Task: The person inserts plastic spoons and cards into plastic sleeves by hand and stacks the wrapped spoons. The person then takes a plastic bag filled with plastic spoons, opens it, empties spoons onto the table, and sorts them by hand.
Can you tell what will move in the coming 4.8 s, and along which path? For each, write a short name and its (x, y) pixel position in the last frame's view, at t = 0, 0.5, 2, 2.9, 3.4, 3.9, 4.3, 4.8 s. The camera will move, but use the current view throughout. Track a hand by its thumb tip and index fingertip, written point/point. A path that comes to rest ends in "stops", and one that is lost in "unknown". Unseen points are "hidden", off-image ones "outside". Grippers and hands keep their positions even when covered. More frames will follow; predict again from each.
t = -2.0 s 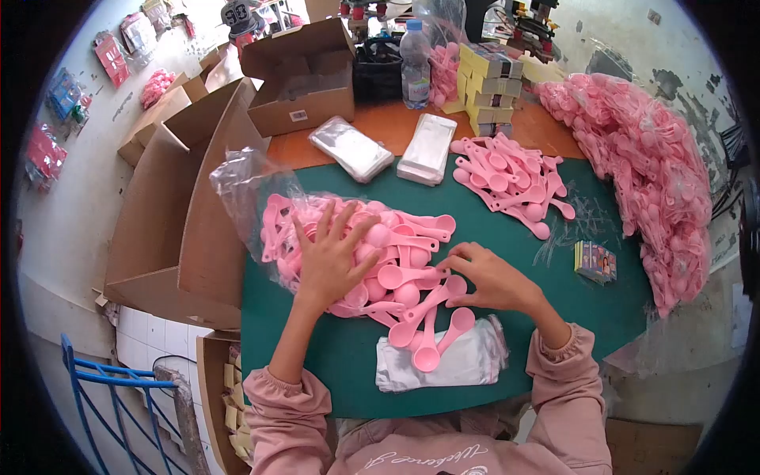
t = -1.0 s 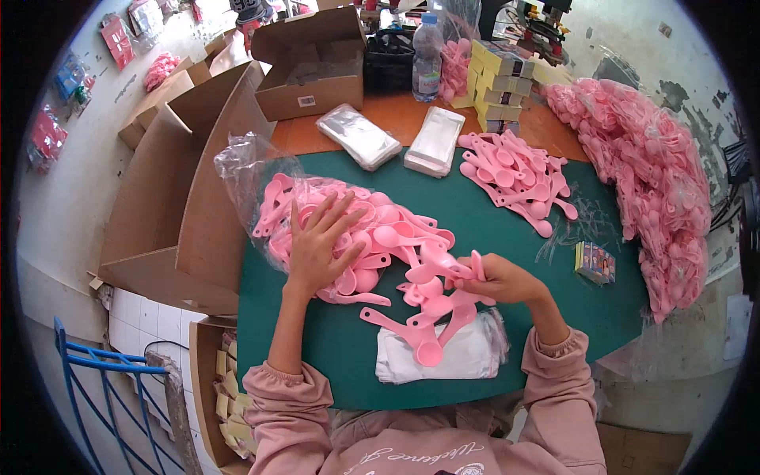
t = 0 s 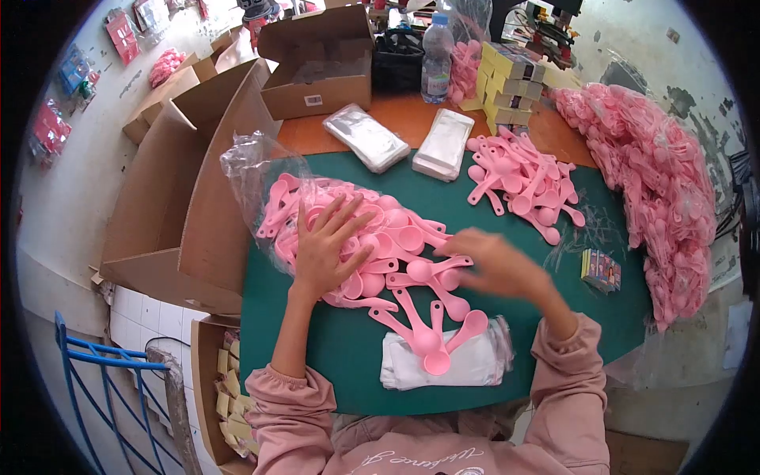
bunch of pink plastic spoons: (435, 278) (453, 270) (500, 202) hidden hidden hidden hidden hidden
bunch of pink plastic spoons: (431, 337) (431, 337) (431, 337) (409, 329) (398, 293) (376, 308) (383, 290) (421, 283)
right hand: (455, 272)/(452, 240) (448, 284)/(453, 276) (502, 219)/(508, 209) (437, 331)/(429, 312) (417, 308)/(425, 293) (403, 321)/(404, 300) (413, 289)/(405, 278) (452, 299)/(449, 276)

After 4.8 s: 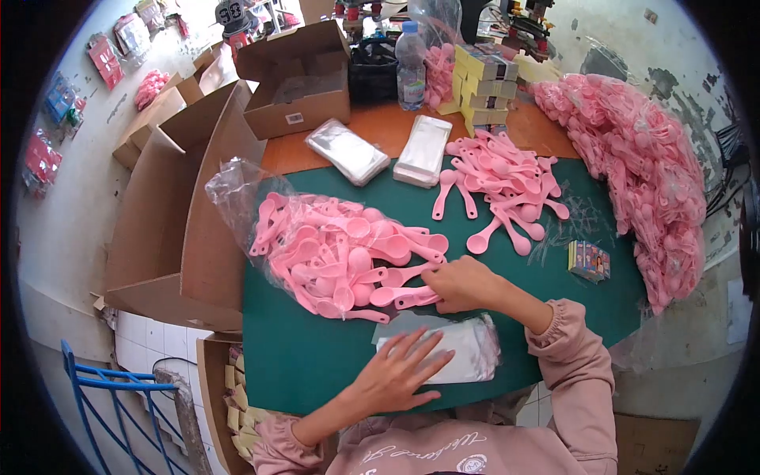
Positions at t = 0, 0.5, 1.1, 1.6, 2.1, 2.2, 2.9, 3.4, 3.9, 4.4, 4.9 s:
bunch of pink plastic spoons: (408, 289) (428, 283) hidden hidden hidden hidden hidden hidden hidden hidden hidden
bunch of pink plastic spoons: hidden hidden (422, 247) (439, 273) (468, 257) (470, 257) (485, 293) (522, 167) hidden hidden hidden
bunch of pink plastic spoons: hidden hidden hidden hidden (406, 240) (406, 240) (406, 240) (406, 240) (399, 243) (403, 241) (430, 262)
left hand: (433, 386)/(444, 355) (431, 382)/(443, 362) (214, 252)/(217, 242) (220, 239)/(233, 233) stops
right hand: (439, 302)/(435, 280) (461, 294)/(462, 280) (423, 231)/(431, 196) (442, 275)/(444, 258) (459, 262)/(449, 245) (458, 259)/(448, 243) (469, 304)/(470, 274) (520, 184)/(519, 153) (405, 259)/(408, 234) (423, 259)/(427, 247) (449, 294)/(446, 255)

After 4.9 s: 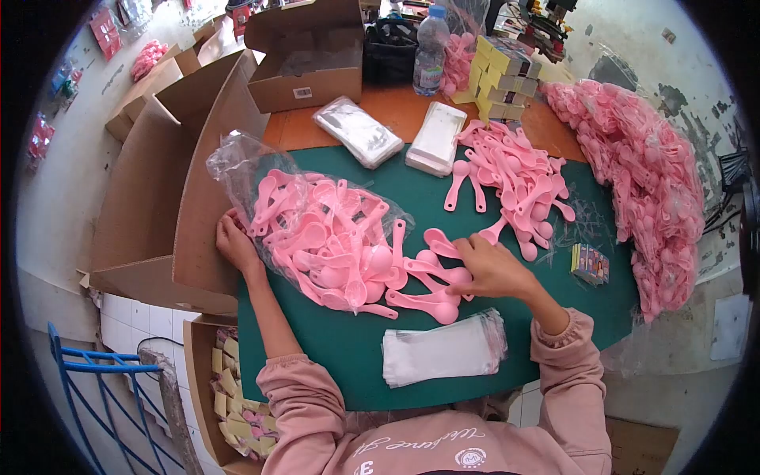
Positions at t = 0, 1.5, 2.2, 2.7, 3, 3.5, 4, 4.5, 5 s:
bunch of pink plastic spoons: (445, 255) (423, 299) (491, 170) hidden hidden hidden hidden hidden hidden
bunch of pink plastic spoons: hidden hidden (378, 263) (378, 263) (370, 270) (446, 286) (459, 276) (478, 241) (515, 162)
left hand: (222, 216)/(236, 209) (224, 215)/(235, 208) (222, 215)/(235, 209) (226, 208)/(229, 204) (259, 202)/(247, 191) (267, 203)/(249, 194) unknown
right hand: (459, 288)/(458, 248) (426, 312)/(410, 257) (499, 191)/(504, 178) (406, 286)/(385, 254) (375, 291)/(361, 257) (464, 297)/(456, 280) (476, 285)/(470, 271) (497, 256)/(495, 237) (535, 168)/(536, 151)

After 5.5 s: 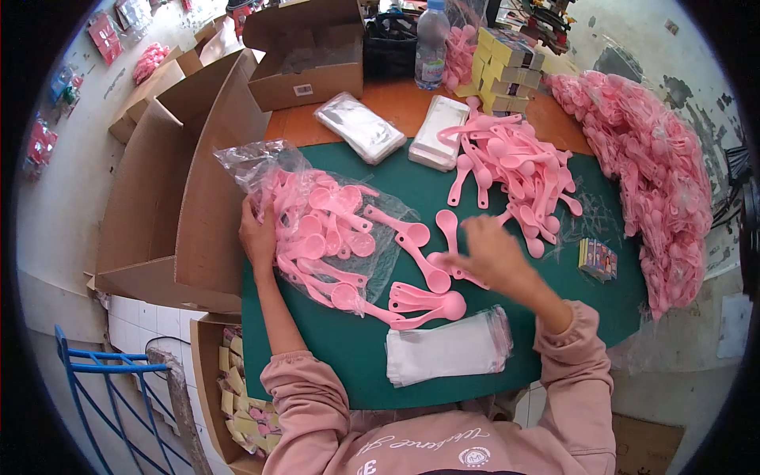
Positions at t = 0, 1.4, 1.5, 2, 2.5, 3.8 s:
bunch of pink plastic spoons: (436, 249) (467, 190) (507, 144) (505, 147) hidden hidden
bunch of pink plastic spoons: (427, 304) (427, 304) (427, 304) (415, 302) (453, 263) hidden
right hand: (450, 248)/(468, 223) (485, 220)/(487, 194) (516, 184)/(523, 159) (425, 323)/(411, 280) (450, 279)/(457, 267) (378, 283)/(361, 238)

